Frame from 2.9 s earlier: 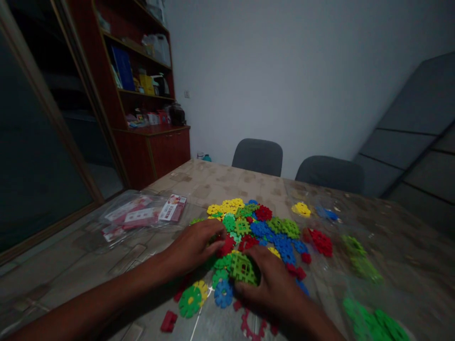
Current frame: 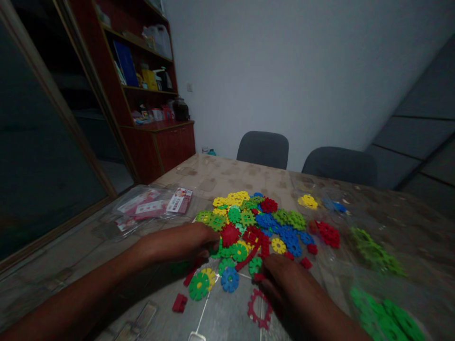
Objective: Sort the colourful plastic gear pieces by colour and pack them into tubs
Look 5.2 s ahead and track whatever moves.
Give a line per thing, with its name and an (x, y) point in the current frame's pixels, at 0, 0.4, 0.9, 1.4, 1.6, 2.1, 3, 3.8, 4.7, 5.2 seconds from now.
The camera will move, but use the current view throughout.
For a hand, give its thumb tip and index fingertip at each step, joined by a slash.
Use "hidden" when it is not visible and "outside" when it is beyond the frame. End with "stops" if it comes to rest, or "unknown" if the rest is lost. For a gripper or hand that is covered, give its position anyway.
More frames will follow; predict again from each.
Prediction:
red ring gear: (259, 309) (259, 309) (248, 296) (242, 300) (244, 302) (245, 296) (366, 239) hidden hidden hidden
red toothed bar: (258, 278) (273, 284) hidden hidden hidden hidden hidden hidden hidden hidden
red toothed bar: (190, 276) (190, 276) (191, 274) (193, 272) (198, 270) (250, 250) (326, 221) hidden hidden hidden
small red connector: (180, 303) (180, 303) (186, 295) (197, 269) (203, 266) (253, 247) (328, 219) hidden hidden hidden
green round gear: (255, 266) (255, 266) (255, 266) (255, 266) (255, 266) (255, 266) (255, 266) (255, 266) (256, 270) (260, 275)
left hand: (201, 254)/(208, 260) (207, 256)/(210, 265) (181, 313)/(204, 283) (192, 280)/(199, 277) (195, 280)/(202, 275) unknown
right hand: (261, 281)/(262, 285) (285, 311)/(277, 299) (267, 311)/(258, 284) (251, 314)/(242, 290) (246, 331)/(241, 292) (246, 323)/(236, 286) (365, 245)/(353, 237) (310, 257)/(293, 247) (263, 285)/(254, 266) (270, 287)/(257, 274)

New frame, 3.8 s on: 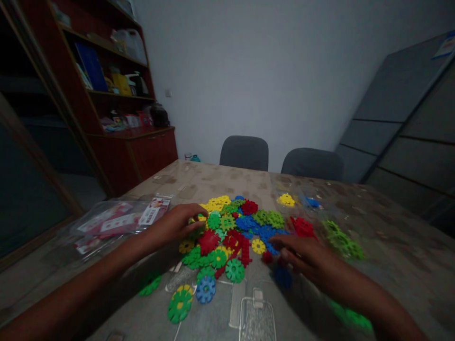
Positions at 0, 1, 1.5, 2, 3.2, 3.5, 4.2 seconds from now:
green round gear: (180, 306) (180, 306) (180, 306) (180, 306) (175, 331) (198, 310) (224, 269)
green round gear: (150, 285) (150, 285) (150, 285) hidden (149, 284) (146, 286) (210, 245)
green round gear: (235, 271) (236, 275) (240, 279) (239, 279) hidden hidden hidden
right hand: (283, 253)/(269, 247) (242, 289)/(234, 271) (249, 290)/(236, 279) (247, 293)/(239, 275) outside/(175, 314) (205, 319)/(202, 310) (232, 279)/(227, 269)

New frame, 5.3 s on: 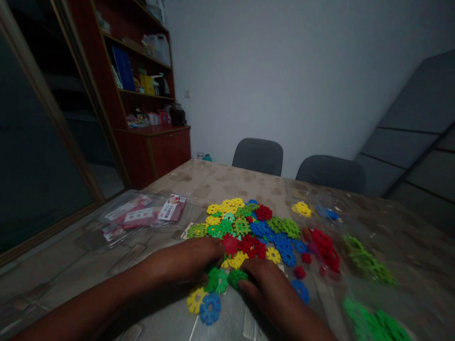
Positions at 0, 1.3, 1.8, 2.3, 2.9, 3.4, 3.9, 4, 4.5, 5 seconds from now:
green round gear: (237, 279) (365, 275) hidden hidden hidden hidden hidden hidden hidden hidden
yellow round gear: (238, 260) (238, 260) (238, 260) (238, 260) (234, 259) (252, 252) (270, 256) stops
left hand: (201, 282)/(216, 272) (212, 238)/(212, 236) (199, 245)/(205, 241) (197, 253)/(205, 248) (185, 259)/(197, 251) (185, 259)/(195, 251) (186, 261)/(204, 249) (185, 263)/(205, 248) (187, 259)/(204, 255) (188, 257)/(197, 254)
right hand: (243, 286)/(240, 288) (360, 279)/(352, 270) (312, 289)/(298, 282) (241, 265)/(231, 260) (240, 271)/(236, 261) (258, 255)/(253, 250) (283, 263)/(274, 260) (283, 261)/(274, 259) (278, 267)/(274, 252) (276, 262)/(270, 250)

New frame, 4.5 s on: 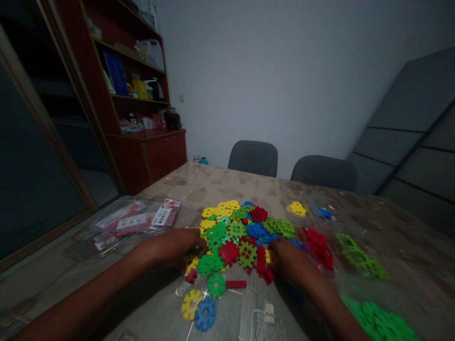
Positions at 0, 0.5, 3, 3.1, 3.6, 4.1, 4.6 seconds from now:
yellow round gear: (192, 304) (192, 304) (217, 272) (222, 266) (235, 262) (240, 258) (312, 232)
yellow round gear: (268, 256) (266, 255) (265, 264) (266, 260) (239, 262) (240, 258) (312, 232)
yellow round gear: (192, 264) (192, 258) (216, 272) (221, 266) (231, 262) (240, 258) (315, 232)
left hand: (182, 265)/(200, 260) (183, 263)/(192, 259) (209, 272)/(215, 276) (212, 270)/(219, 271) (229, 266)/(227, 258) (232, 254)/(231, 245) (228, 240)/(228, 238)
right hand: (274, 268)/(269, 253) (272, 263)/(266, 252) (274, 267)/(268, 259) (273, 263)/(266, 256) (239, 257)/(239, 254) (239, 264)/(231, 254) (315, 237)/(305, 224)

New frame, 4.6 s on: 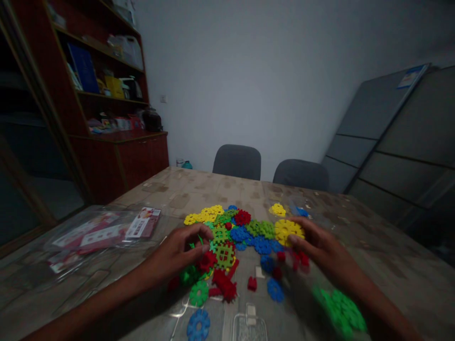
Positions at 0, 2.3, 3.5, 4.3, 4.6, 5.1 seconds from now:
yellow round gear: (289, 232) (273, 212) hidden hidden hidden hidden
yellow round gear: (289, 232) (273, 212) hidden hidden hidden hidden
left hand: (210, 246)/(210, 245) (175, 276)/(177, 276) (183, 284)/(199, 270) (185, 283)/(193, 274) (176, 272)/(180, 277) (181, 285)/(192, 272)
right hand: (290, 236)/(282, 225) (238, 278)/(228, 265) (233, 268)/(232, 265) (235, 267)/(233, 260) (241, 254)/(237, 258) (225, 270)/(219, 267)

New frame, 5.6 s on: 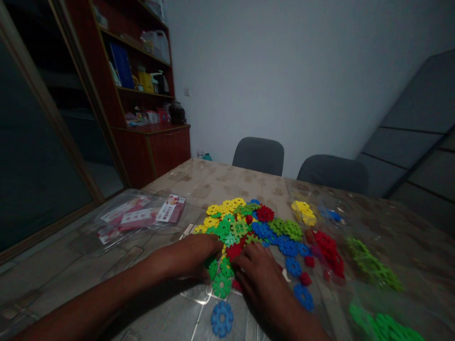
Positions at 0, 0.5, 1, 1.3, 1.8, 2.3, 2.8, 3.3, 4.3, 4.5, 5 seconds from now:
green round gear: (222, 285) (222, 285) (222, 285) (222, 285) (218, 286) (221, 285) (222, 287) (220, 291) (236, 259) (238, 257) (240, 258)
green round gear: hidden hidden hidden hidden (216, 237) (218, 241) (225, 251) (227, 252) (231, 258) stops
left hand: (203, 281)/(214, 263) (209, 289)/(223, 279) (206, 299)/(220, 282) (205, 301)/(219, 288) (207, 244)/(215, 231) (207, 247)/(213, 238) (215, 262)/(216, 255) (219, 264)/(230, 247) (221, 268)/(220, 257) (226, 270)/(225, 255) (233, 274)/(228, 257)
right hand: (239, 272)/(231, 270) (238, 271)/(231, 265) (240, 273)/(237, 262) (247, 268)/(245, 267) (227, 300)/(216, 278) (231, 299)/(226, 284) (233, 299)/(230, 291) (227, 305)/(224, 282) (245, 262)/(248, 262) (243, 262)/(246, 259) (242, 268)/(241, 254)

